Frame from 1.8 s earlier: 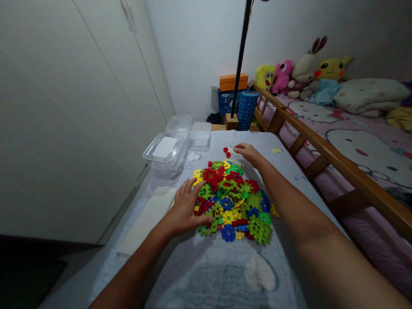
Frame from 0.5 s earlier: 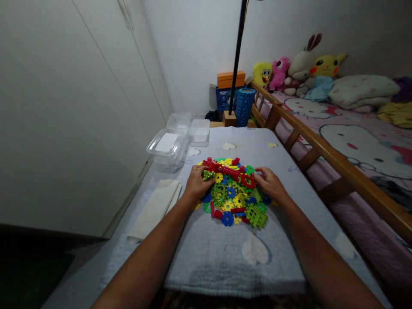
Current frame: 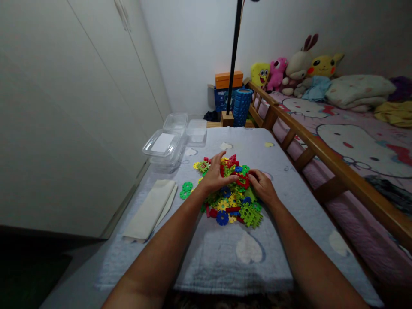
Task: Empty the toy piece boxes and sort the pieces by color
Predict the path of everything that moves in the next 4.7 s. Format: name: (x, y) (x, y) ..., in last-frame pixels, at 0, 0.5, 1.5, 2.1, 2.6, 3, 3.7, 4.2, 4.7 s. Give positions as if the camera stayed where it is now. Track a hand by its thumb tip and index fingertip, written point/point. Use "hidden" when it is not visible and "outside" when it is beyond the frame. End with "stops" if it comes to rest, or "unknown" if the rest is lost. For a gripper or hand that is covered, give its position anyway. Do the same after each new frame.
pile of colorful toy pieces: (228, 191) (225, 189) (225, 192) (229, 192) (230, 192) (227, 191) (222, 190) (219, 188) (221, 186)
left hand: (237, 177)/(227, 153) (213, 211)/(200, 179) (221, 204)/(207, 178) (219, 195)/(209, 169) (206, 180)/(202, 163) (214, 170)/(214, 163) (212, 159)/(208, 153) (218, 162)/(221, 161) (207, 223)/(199, 182)
right hand: (248, 175)/(246, 173) (239, 178)/(237, 170) (217, 169)/(215, 165) (235, 176)/(222, 167) (252, 187)/(251, 176) (237, 180)/(236, 167) (241, 231)/(245, 192) (228, 196)/(232, 169) (246, 186)/(250, 172)

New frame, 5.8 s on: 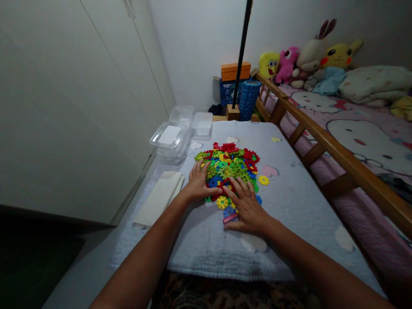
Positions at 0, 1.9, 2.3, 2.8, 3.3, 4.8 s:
left hand: (221, 192)/(211, 164) (207, 162)/(205, 158) (204, 160)/(203, 155) (204, 160)/(203, 155) (205, 161)/(204, 156) (202, 163)/(203, 158)

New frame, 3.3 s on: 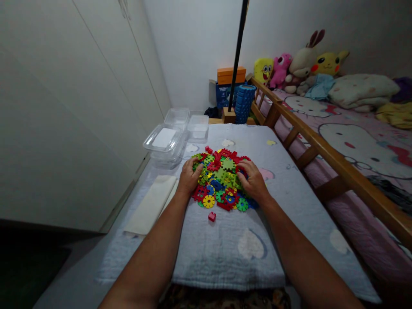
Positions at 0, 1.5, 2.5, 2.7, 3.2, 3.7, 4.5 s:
folded white cloth: (151, 203) (151, 203) (161, 194) (162, 194) (157, 201) (153, 202) (152, 202)
left hand: (201, 165)/(199, 160) (197, 166)/(199, 162) (165, 197)/(157, 186) (166, 197)/(159, 186) (157, 192)/(157, 187) (148, 186)/(152, 190) (138, 180)/(136, 184)
right hand: (238, 173)/(234, 167) (257, 168)/(255, 169) (248, 173)/(248, 170) stops

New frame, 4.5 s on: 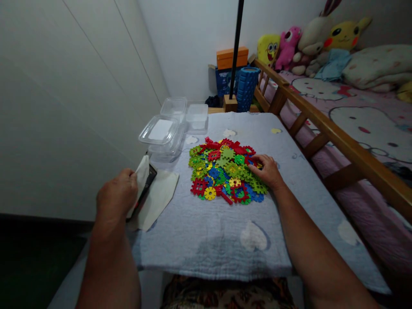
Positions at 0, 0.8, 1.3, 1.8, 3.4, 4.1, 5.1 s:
red square frame piece: hidden hidden hidden hidden (253, 154) (261, 126) (259, 121)
left hand: (135, 174)/(134, 179) (129, 177)/(133, 183) (135, 176)/(136, 181) (149, 183)/(146, 179) (202, 150)/(200, 148) stops
right hand: (249, 165)/(250, 160) (248, 165)/(250, 160) (249, 166)/(250, 160) (249, 165)/(250, 160) (253, 161)/(254, 158) (262, 130)/(260, 127) (256, 132)/(256, 131)

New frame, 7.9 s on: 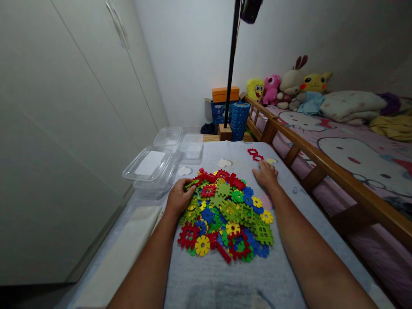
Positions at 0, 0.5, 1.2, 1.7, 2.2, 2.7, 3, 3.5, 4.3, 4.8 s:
small red toy piece: (233, 178) (234, 177) (264, 160) (262, 156) (260, 157) (260, 157) hidden hidden hidden hidden
red toothed plate piece: (239, 185) (239, 185) (239, 185) (239, 185) (239, 185) (244, 175) (255, 163) (254, 157) stops
right hand: (254, 169)/(256, 163) (235, 181)/(229, 176) (261, 163)/(261, 160) (260, 159)/(261, 155) (243, 182)/(242, 180) (247, 173)/(248, 172) (256, 163)/(263, 163) (255, 160)/(260, 158) (252, 165)/(249, 161) (231, 179)/(229, 178)

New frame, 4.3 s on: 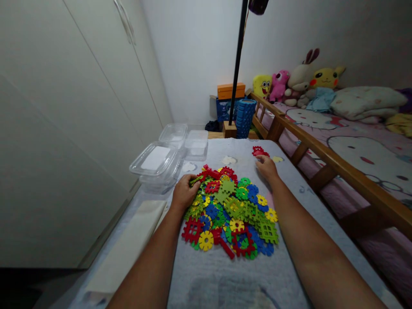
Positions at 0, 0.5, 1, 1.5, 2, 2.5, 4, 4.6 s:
small red gear piece: hidden (234, 177) (236, 177) (269, 158) (265, 156) (265, 155) (265, 155) hidden
right hand: (257, 163)/(254, 158) (235, 176)/(233, 175) (237, 180)/(233, 178) (266, 162)/(265, 158) (264, 165)/(259, 161) (251, 165)/(246, 163) unknown

